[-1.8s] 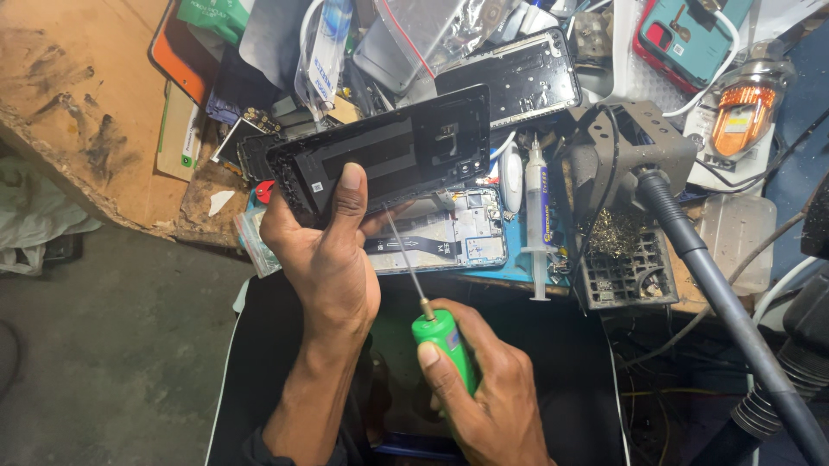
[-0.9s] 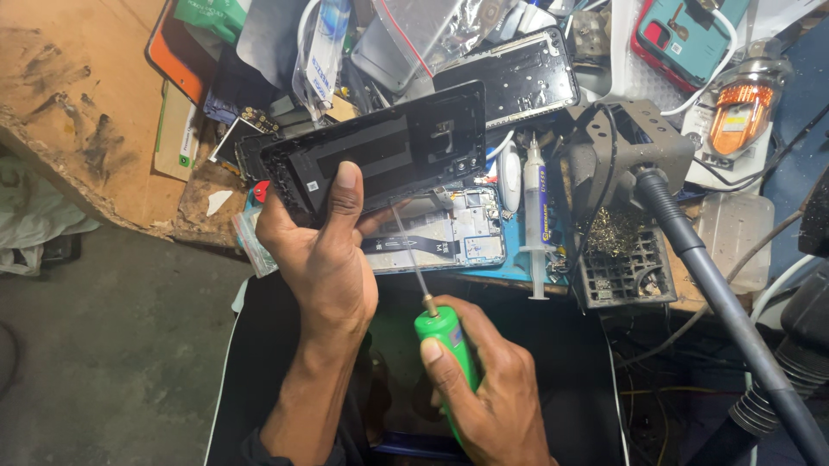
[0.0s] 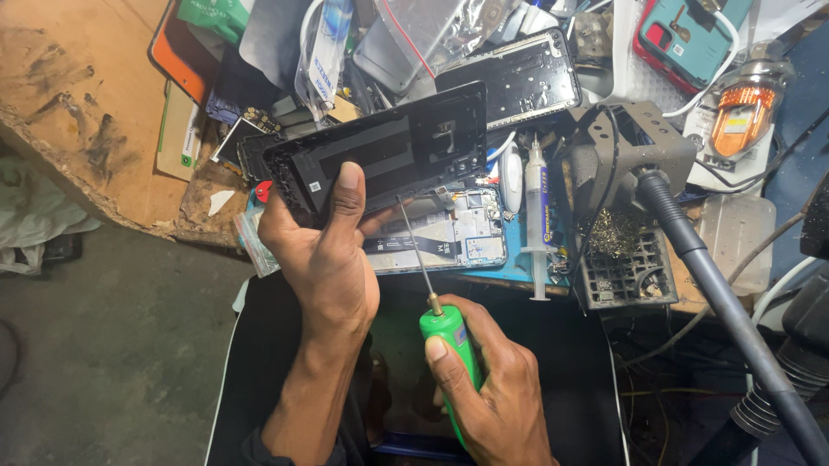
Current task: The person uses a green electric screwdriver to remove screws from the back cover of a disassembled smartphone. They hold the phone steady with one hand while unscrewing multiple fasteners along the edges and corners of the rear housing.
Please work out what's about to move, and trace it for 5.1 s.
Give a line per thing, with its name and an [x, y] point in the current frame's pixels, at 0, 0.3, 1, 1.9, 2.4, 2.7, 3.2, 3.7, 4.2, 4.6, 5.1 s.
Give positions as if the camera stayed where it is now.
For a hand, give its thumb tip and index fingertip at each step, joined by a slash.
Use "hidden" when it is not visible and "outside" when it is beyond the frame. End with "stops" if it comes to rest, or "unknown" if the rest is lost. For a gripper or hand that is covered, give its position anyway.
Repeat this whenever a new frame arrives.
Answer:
right hand: [429, 340]/[433, 300] [428, 341]/[432, 302] [431, 338]/[435, 300] [445, 332]/[447, 295] [436, 336]/[441, 299] [432, 338]/[436, 298] [434, 337]/[437, 299] [431, 338]/[435, 300] [430, 338]/[432, 297] [431, 338]/[435, 298] [437, 335]/[439, 297]

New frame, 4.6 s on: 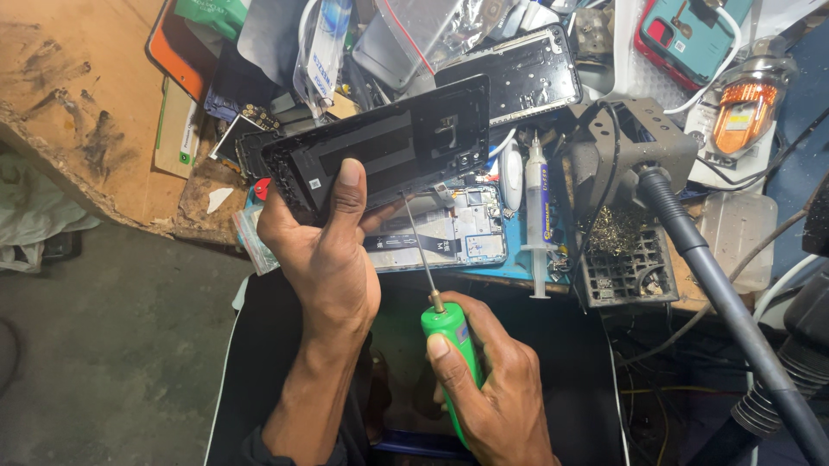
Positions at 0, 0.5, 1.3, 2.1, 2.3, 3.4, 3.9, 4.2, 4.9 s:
black phone back cover: [380, 148] [378, 149] [371, 147] [406, 234] [413, 251] [402, 269] [416, 263] [420, 263] [414, 254]
green electric screwdriver: [451, 346] [455, 346] [457, 344] [493, 361] [477, 361] [458, 368] [465, 362] [465, 361] [458, 364]
left hand: [353, 164]/[333, 140] [351, 165]/[329, 141] [348, 162]/[326, 138] [402, 212]/[375, 148] [403, 201]/[396, 160] [382, 168]/[383, 152] [435, 208]/[456, 206] [439, 199]/[456, 198] [403, 125]/[426, 125]
right hand: [430, 337]/[434, 297] [436, 334]/[438, 296] [441, 337]/[441, 297] [498, 370]/[490, 296] [482, 375]/[451, 303] [443, 376]/[432, 316] [454, 370]/[441, 309] [453, 367]/[439, 308] [436, 371]/[438, 312]

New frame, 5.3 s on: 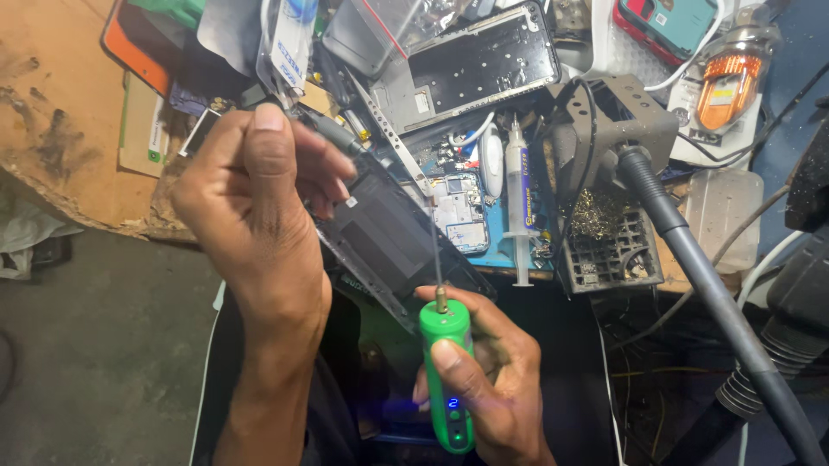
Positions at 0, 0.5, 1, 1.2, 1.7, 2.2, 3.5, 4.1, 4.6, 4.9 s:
black phone back cover: [391, 239] [416, 237] [424, 229] [433, 224] [440, 225] [437, 220] [432, 220] [425, 228] [443, 218] [450, 218]
green electric screwdriver: [447, 349] [463, 349] [466, 346] [469, 343] [469, 342] [466, 341] [460, 345] [453, 346] [464, 340] [467, 341]
left hand: [270, 101]/[317, 154] [247, 125]/[277, 158] [356, 189]/[330, 147] [392, 211]/[355, 144] [405, 256]/[342, 140] [417, 259]/[345, 145] [401, 256]/[358, 175] [396, 266]/[345, 172] [377, 244]/[359, 215] [437, 291]/[433, 268]
right hand: [441, 355]/[425, 297] [464, 350]/[444, 290] [470, 346]/[449, 284] [480, 340]/[454, 279] [477, 340]/[458, 277] [465, 345]/[458, 277] [447, 353]/[455, 282] [438, 353]/[445, 285] [456, 342]/[459, 276] [472, 336]/[461, 267]

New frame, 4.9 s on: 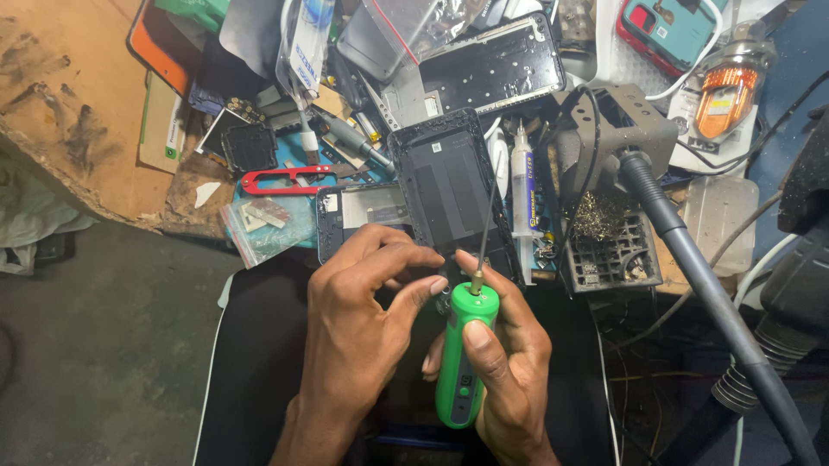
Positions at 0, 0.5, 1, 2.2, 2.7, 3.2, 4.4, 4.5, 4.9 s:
black phone back cover: [453, 210] [458, 213] [463, 211] [446, 208] [380, 218] [357, 198] [288, 168] stops
green electric screwdriver: [469, 330] [462, 336] [462, 339] [458, 345] [440, 347] [448, 341] [437, 341] stops
left hand: [441, 281]/[437, 257] [418, 263]/[416, 263] [404, 262]/[413, 263] [332, 200]/[254, 145] [363, 223]/[337, 187] [330, 217]/[318, 181] [249, 196]/[250, 169] stops
right hand: [474, 324]/[463, 259] [463, 340]/[462, 264] [466, 348]/[467, 270] [465, 349]/[451, 268] [440, 356]/[422, 280] [449, 347]/[436, 273] [424, 327]/[414, 274] stops

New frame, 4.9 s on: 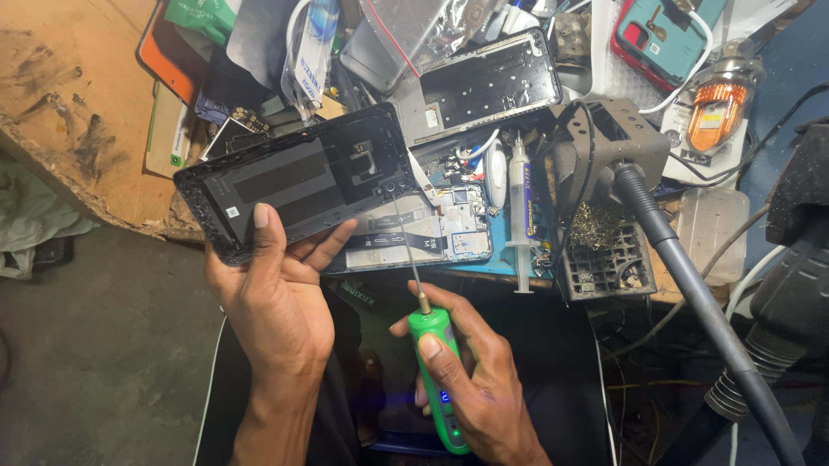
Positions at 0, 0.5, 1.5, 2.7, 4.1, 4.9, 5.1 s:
left hand: [260, 208]/[254, 182] [263, 208]/[253, 181] [269, 206]/[259, 181] [278, 206]/[264, 179] [273, 208]/[265, 184] stops

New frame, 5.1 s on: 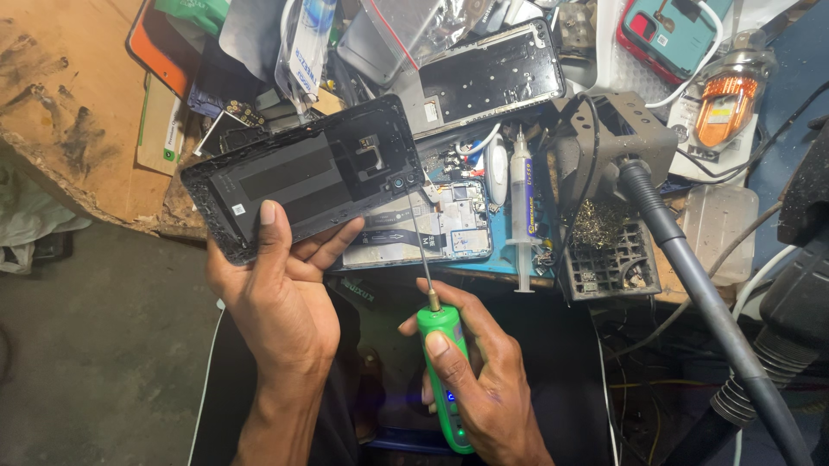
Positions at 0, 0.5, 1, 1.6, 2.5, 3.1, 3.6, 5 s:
black phone back cover: [304, 175] [312, 179] [326, 202] [419, 242] [352, 216] [416, 243] [415, 241] [290, 166]
green electric screwdriver: [443, 351] [447, 348] [437, 357] [423, 372] [428, 376] [481, 342] [481, 342] [433, 356]
left hand: [267, 204]/[258, 179] [273, 205]/[262, 178] [292, 212]/[204, 166] [374, 224]/[380, 224] [241, 211]/[258, 238] [301, 212]/[304, 204] [267, 187]/[241, 137] [325, 201]/[287, 156]
right hand: [431, 335]/[425, 284] [433, 334]/[430, 281] [429, 354]/[419, 286] [411, 376]/[398, 307] [428, 387]/[394, 325] [492, 346]/[475, 275] [492, 345]/[475, 273] [419, 349]/[404, 291]

